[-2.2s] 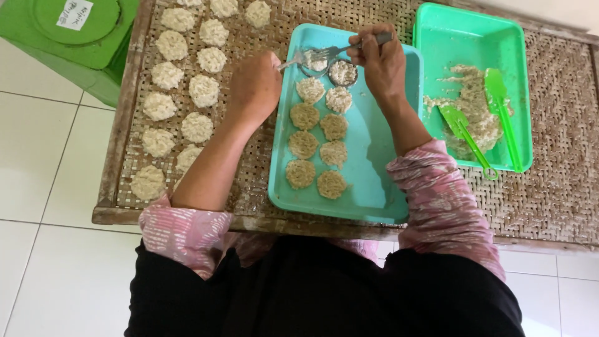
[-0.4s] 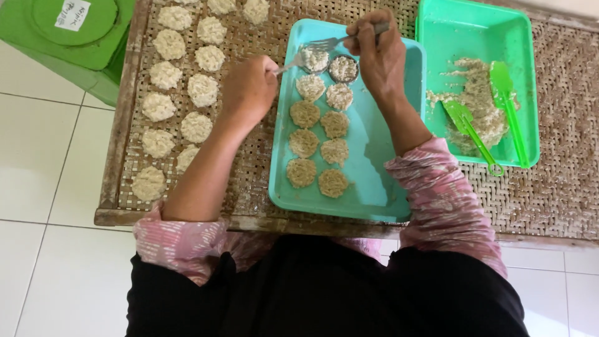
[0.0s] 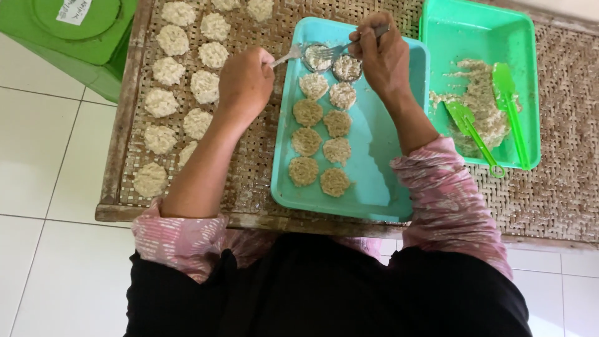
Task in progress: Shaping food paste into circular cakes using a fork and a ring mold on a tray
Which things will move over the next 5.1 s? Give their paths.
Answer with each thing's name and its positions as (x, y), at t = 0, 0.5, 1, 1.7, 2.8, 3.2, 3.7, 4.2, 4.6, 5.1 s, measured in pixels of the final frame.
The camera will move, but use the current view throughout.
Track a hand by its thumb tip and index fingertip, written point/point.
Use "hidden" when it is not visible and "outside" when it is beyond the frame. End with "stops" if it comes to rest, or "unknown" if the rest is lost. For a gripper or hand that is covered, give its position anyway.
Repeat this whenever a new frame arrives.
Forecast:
shiny metal fork: (279, 61) (293, 71) (289, 63) (294, 64) (280, 54) (277, 58) (281, 65) (294, 69) (308, 75) (321, 69)
shiny metal fork: (351, 44) (354, 51) (354, 44) (348, 46) (348, 54) (349, 47) (352, 43) (373, 54) (397, 58) (389, 50)
left hand: (266, 69)/(271, 68) (281, 74)/(287, 77) (280, 66)/(283, 71) (282, 63)/(288, 72) (267, 64)/(271, 59) (265, 67)/(267, 59) (272, 71)/(277, 67) (284, 72)/(291, 76) (297, 79)/(298, 84) (306, 71)/(312, 79)
right hand: (366, 29)/(363, 31) (367, 37)/(366, 40) (369, 33)/(366, 34) (359, 38)/(357, 38) (363, 40)/(360, 43) (361, 34)/(359, 36) (365, 30)/(364, 33) (392, 37)/(390, 40) (416, 42)/(413, 44) (404, 41)/(401, 41)

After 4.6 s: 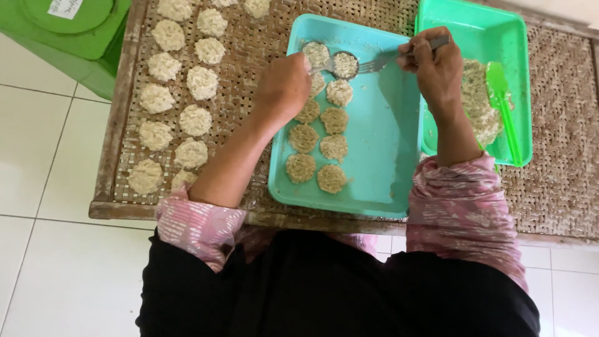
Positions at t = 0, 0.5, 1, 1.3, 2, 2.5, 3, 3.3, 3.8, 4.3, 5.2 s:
shiny metal fork: (313, 71) (325, 66) (306, 61) (310, 74) stops
shiny metal fork: (401, 56) (394, 48) (408, 50) (401, 68) (404, 64) (404, 65) (401, 66) (409, 59) (378, 62) (377, 58) (374, 63)
left hand: (302, 74)/(302, 79) (310, 67)/(316, 75) (297, 66)/(300, 64) (299, 77)/(302, 79) (297, 77)/(302, 78) (297, 77)/(304, 77) (294, 80)/(302, 80) (296, 77)/(303, 80) (296, 84)/(303, 84) (296, 86)/(301, 90) (298, 84)/(303, 85)
right hand: (420, 41)/(417, 43) (409, 39)/(406, 39) (426, 40)/(426, 40) (423, 62)/(420, 60) (429, 58)/(426, 56) (431, 60)/(432, 57) (425, 58)/(426, 57) (440, 43)/(440, 42) (397, 53)/(393, 52) (393, 50)/(390, 49) (390, 54)/(388, 53)

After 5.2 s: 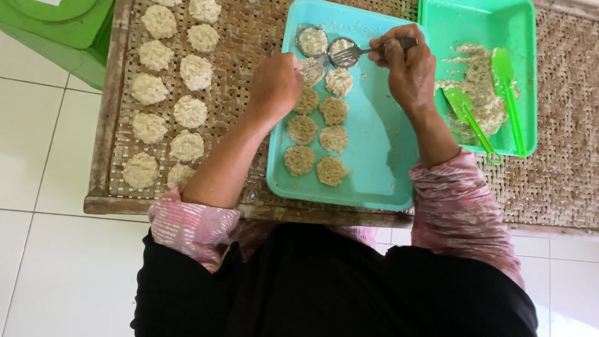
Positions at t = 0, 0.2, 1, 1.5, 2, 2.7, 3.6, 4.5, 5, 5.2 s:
shiny metal fork: (304, 64) (305, 67) (352, 50) (349, 131) (324, 119) (295, 64) (295, 47) (293, 51) stops
shiny metal fork: (373, 51) (377, 50) (406, 96) (425, 124) (413, 111) (442, 42) (378, 23) (376, 19) (344, 21) (340, 24)
metal ring mold: (343, 52) (343, 52) (375, 49) (369, 123) (371, 150) stops
left hand: (294, 74)/(299, 75) (294, 75)/(299, 71) (338, 58)/(338, 60) (332, 139)/(336, 133) (309, 132)/(313, 120) (286, 69)/(289, 69) (282, 50)/(291, 63) (280, 59)/(283, 58) (276, 56)/(281, 63) (276, 57)/(282, 71)
right hand: (390, 42)/(388, 40) (400, 40)/(398, 39) (469, 33)/(466, 38) (446, 122)/(442, 125) (416, 118)/(417, 114) (464, 23)/(451, 30) (402, 13)/(401, 8) (403, 3)/(400, 5) (357, 9)/(354, 10) (354, 13)/(350, 15)

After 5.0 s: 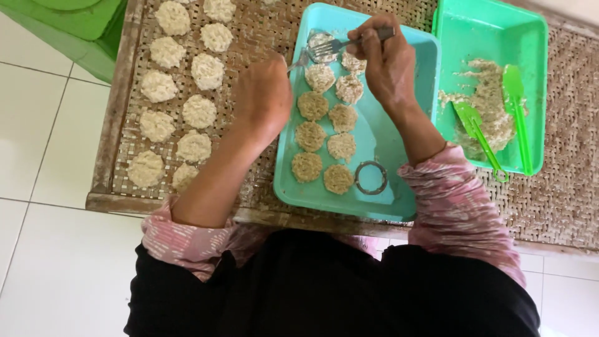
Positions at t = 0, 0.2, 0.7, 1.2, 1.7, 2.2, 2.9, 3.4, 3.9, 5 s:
shiny metal fork: (291, 66) (291, 66) (317, 43) (394, 76) (349, 143) (338, 134) (346, 134) (409, 147) (388, 110) (378, 131)
shiny metal fork: (352, 42) (348, 43) (394, 28) (411, 83) (426, 135) (427, 141) (430, 130) (384, 148) (357, 137) (345, 139)
metal ring mold: (322, 47) (322, 47) (340, 34) (363, 85) (383, 128) (405, 126) (384, 131) (380, 140) stops
green spatula with loop handle: (480, 137) (480, 137) (480, 137) (480, 137) (480, 137) (480, 137) (480, 137) (480, 137) (480, 137) (536, 119)
left hand: (275, 73)/(280, 80) (274, 74)/(281, 89) (301, 53)/(307, 52) (378, 90)/(384, 81) (336, 152)/(337, 142) (324, 145)/(327, 135) (333, 144)/(334, 137) (372, 149)/(379, 164) (366, 135)/(372, 145) (354, 144)/(361, 151)
right hand: (368, 30)/(364, 30) (364, 33)/(360, 33) (428, 19)/(424, 20) unknown

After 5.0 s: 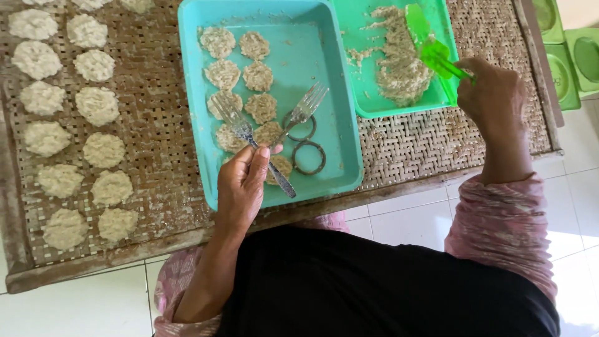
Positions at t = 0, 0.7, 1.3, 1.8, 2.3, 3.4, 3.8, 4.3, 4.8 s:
shiny metal fork: (289, 126) (289, 130) (276, 136) (269, 161) (292, 183) (285, 181) stops
shiny metal fork: (256, 147) (258, 147) (245, 157) (242, 171) (276, 182) (266, 182) (266, 184) stops
green spatula with loop handle: (449, 66) (424, 65) (431, 72) (378, 157) (353, 165) (377, 163) (376, 176) (357, 168) (351, 168)
left hand: (267, 152)/(280, 152) (269, 153)/(282, 151) (256, 162)/(267, 158) (254, 182)/(256, 171) (276, 197)/(268, 199) (268, 193)/(264, 194) (270, 195)/(267, 193) (268, 200)/(271, 190) (269, 198)/(268, 195)
right hand: (473, 79)/(461, 64) (431, 66)/(425, 59) (442, 77)/(431, 66) (395, 167)/(382, 149) (365, 170)/(356, 157) (398, 170)/(388, 157) (387, 179)/(382, 165) (368, 172)/(361, 161) (366, 168)/(359, 161)

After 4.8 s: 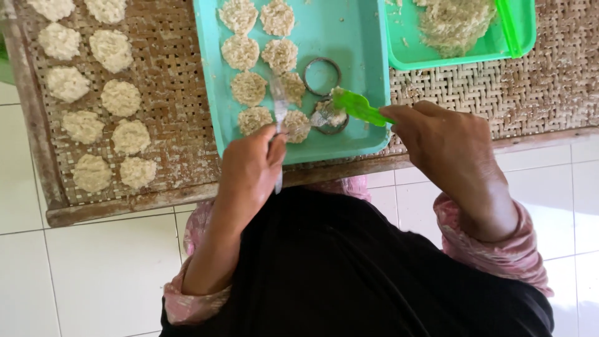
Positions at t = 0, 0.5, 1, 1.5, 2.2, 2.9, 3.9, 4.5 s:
shiny metal fork: (301, 127) (294, 125) (300, 126) (299, 125) (279, 95) (289, 101) (295, 96) (278, 97)
shiny metal fork: (279, 130) (266, 126) (273, 127) (273, 125) (246, 103) (264, 104) (265, 100) (243, 107)
green spatula with loop handle: (380, 115) (393, 117) (515, 44) (475, 39) (414, 76) (374, 83) (503, 28) (450, 17)
left hand: (285, 142)/(284, 139) (272, 144)/(275, 131) (280, 143)/(281, 130) (280, 143)/(281, 128) (260, 117)/(261, 99) (270, 116)/(266, 124) (276, 115)/(277, 101) (255, 119)/(260, 104)
right hand: (396, 117)/(389, 108) (414, 117)/(406, 104) (535, 47)/(530, 31) (485, 47)/(480, 33) (430, 80)/(422, 64) (391, 90)/(384, 79) (511, 38)/(513, 17) (461, 30)/(462, 9)

